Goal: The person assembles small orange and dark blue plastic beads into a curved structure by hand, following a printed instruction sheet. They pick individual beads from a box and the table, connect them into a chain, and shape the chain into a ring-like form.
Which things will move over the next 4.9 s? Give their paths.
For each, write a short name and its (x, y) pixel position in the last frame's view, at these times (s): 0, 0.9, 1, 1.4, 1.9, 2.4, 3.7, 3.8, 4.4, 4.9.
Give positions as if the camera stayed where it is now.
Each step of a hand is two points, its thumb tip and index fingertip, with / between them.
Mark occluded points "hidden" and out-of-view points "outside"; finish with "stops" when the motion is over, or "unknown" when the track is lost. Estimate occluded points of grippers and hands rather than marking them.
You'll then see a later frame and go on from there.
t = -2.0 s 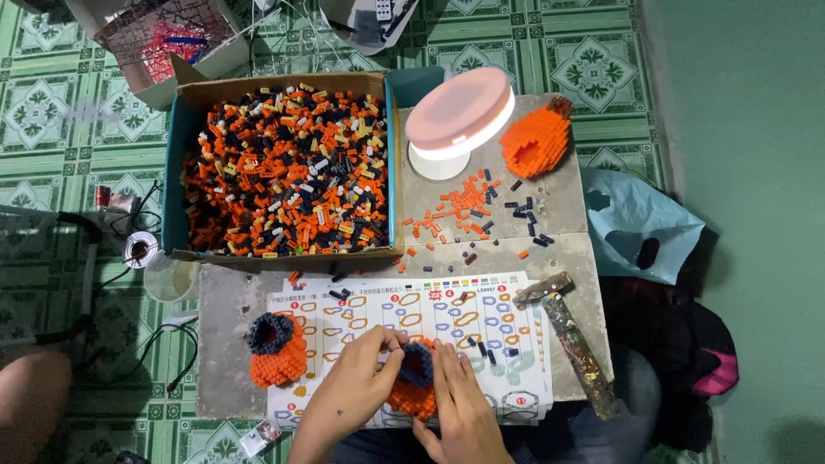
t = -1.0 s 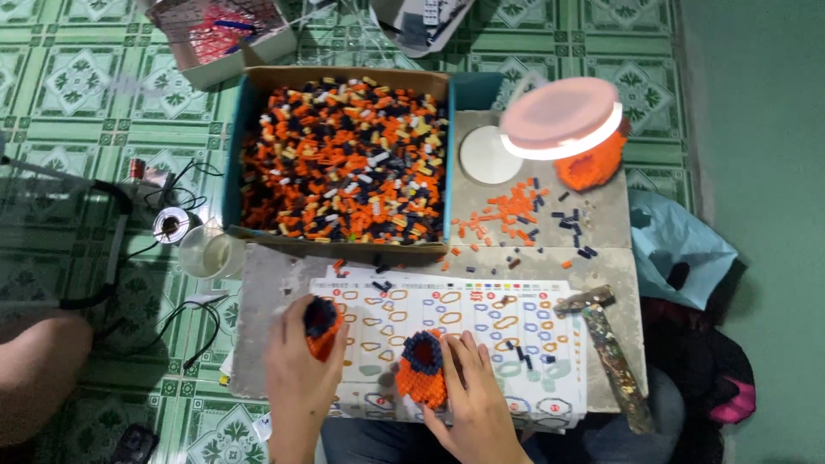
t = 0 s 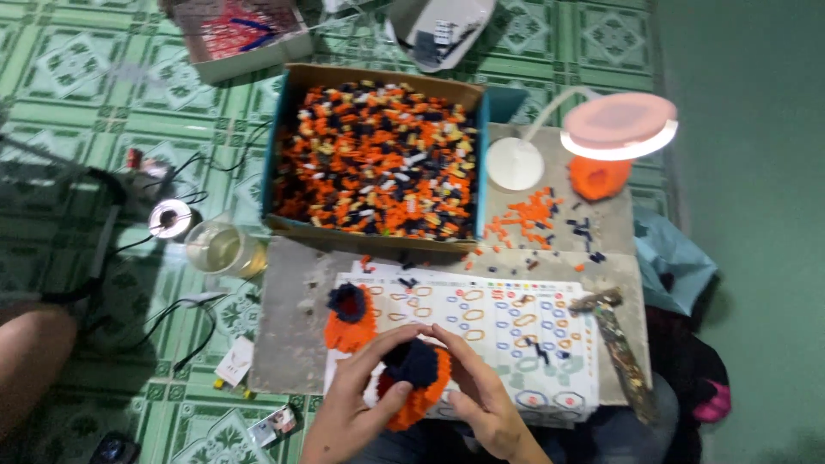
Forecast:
orange and dark blue brick boot: (412, 379) (489, 345) (487, 343) (487, 339) (491, 336) (486, 337) (475, 344) (472, 342) (472, 339) (461, 340)
left hand: (406, 389)/(418, 332) (467, 364)/(475, 331) (464, 358)/(471, 327) (467, 354)/(471, 322) (468, 348)/(478, 316) (462, 349)/(481, 315) (477, 365)/(473, 319) (474, 363)/(465, 315) (477, 362)/(466, 317) (459, 372)/(442, 333)
right hand: (447, 398)/(431, 330) (487, 378)/(493, 326) (485, 375)/(492, 322) (485, 369)/(490, 317) (490, 366)/(492, 315) (477, 365)/(493, 310) (477, 369)/(492, 311) (488, 368)/(491, 306) (489, 345)/(486, 299) (471, 365)/(496, 303)

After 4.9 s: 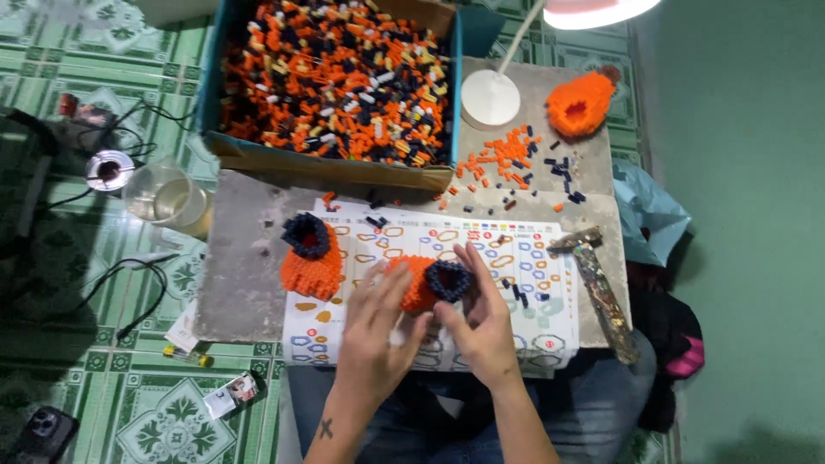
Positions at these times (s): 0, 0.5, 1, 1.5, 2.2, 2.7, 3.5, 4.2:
orange and dark blue brick boot: (311, 258) (320, 258) (401, 278) (437, 289) (473, 314) (505, 368) (512, 380) (480, 337)
orange and dark blue brick boot: (428, 284) (406, 286) (453, 304) (359, 286) (407, 283) (420, 284) (426, 278) (380, 266)
left hand: (426, 317)/(408, 272) (354, 294)/(286, 249) (423, 334)/(373, 274) (374, 319)/(330, 259) (417, 304)/(394, 253) (417, 319)/(412, 268) (418, 319)/(420, 266) (379, 306)/(372, 254)
right hand: (439, 310)/(465, 247) (419, 305)/(434, 254) (477, 335)/(504, 274) (405, 332)/(457, 229) (444, 354)/(498, 278) (473, 393)/(532, 338) (469, 405)/(533, 357) (435, 369)/(505, 312)

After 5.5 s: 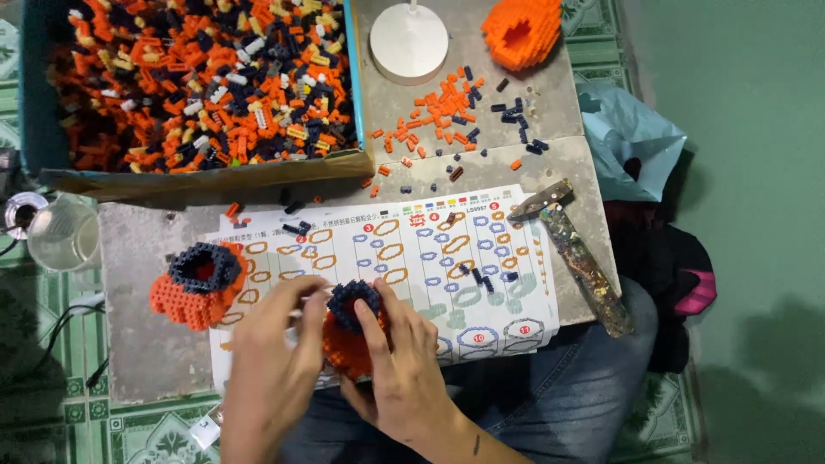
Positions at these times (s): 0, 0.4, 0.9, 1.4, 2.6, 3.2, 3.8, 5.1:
orange and dark blue brick boot: (353, 327) (350, 328) (350, 327) (325, 280) (299, 279) stops
small dark blue bead chain: hidden hidden hidden hidden (427, 293) (436, 310) stops
left hand: (319, 303)/(324, 287) (334, 288)/(333, 301) (338, 283)/(339, 293) (329, 332)/(312, 281) (422, 311)/(427, 284) (432, 327)/(434, 311) stops
right hand: (340, 378)/(359, 301) (345, 374)/(357, 303) (340, 373)/(352, 303) (325, 311)/(335, 249) (500, 312)/(499, 296) (487, 271)/(490, 255) (462, 324)/(458, 308) (446, 334)/(441, 314)

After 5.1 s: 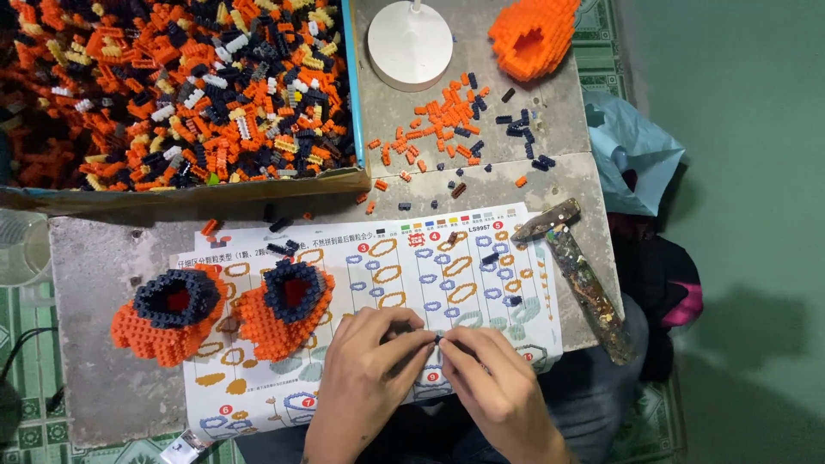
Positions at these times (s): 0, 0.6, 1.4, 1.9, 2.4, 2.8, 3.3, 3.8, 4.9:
small dark blue bead chain: (437, 338) (438, 348) (434, 354) (437, 352) (434, 342) (442, 344) stops
left hand: (428, 354)/(433, 339) (431, 361)/(433, 345) (426, 367)/(425, 355) (425, 358)/(433, 343) (435, 355)/(433, 334) (435, 355)/(438, 339) (433, 353)/(441, 334) stops
right hand: (446, 364)/(443, 344) (450, 368)/(447, 356) (442, 375)/(436, 364) (454, 229)/(443, 208) (499, 307)/(489, 290) (492, 371)/(492, 360) (465, 358)/(457, 345) (462, 354)/(455, 344) (457, 357)/(456, 351)

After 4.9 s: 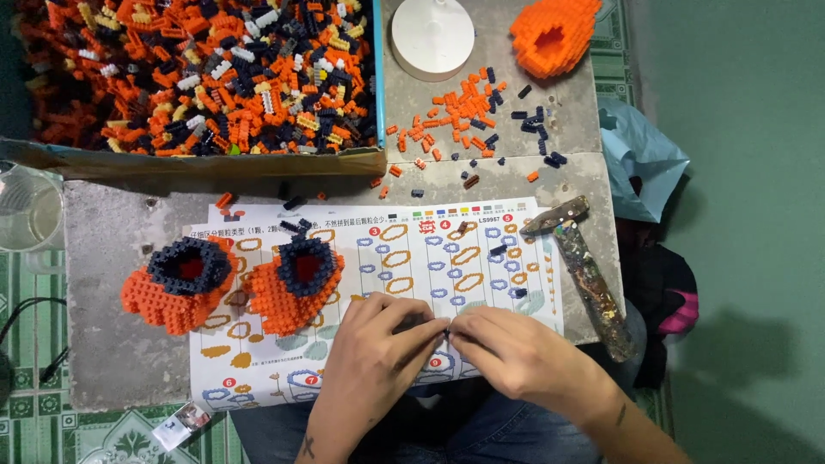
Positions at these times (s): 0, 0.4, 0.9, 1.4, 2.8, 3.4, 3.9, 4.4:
dark blue bead: (498, 250) (498, 250) (498, 250) (498, 250) (487, 340) (459, 335) hidden hidden
right hand: (459, 345)/(458, 339) (463, 348)/(457, 336) (460, 348)/(457, 338) (462, 348)/(458, 341) (494, 354)/(495, 338) (476, 353)/(468, 339) stops

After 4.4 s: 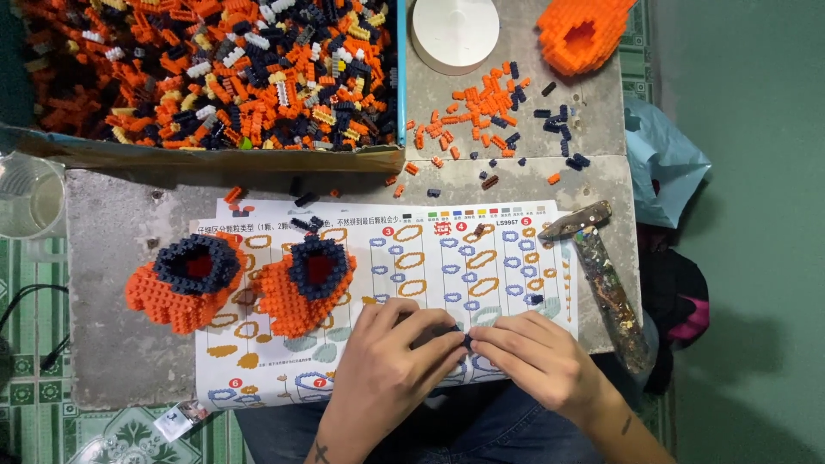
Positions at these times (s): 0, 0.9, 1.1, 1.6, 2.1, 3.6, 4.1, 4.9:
right hand: (483, 361)/(478, 346) (484, 361)/(479, 345) (483, 358)/(478, 346) (480, 361)/(475, 343) (484, 362)/(475, 341) (552, 194)/(549, 174) (534, 244)/(529, 227) (479, 355)/(477, 340)

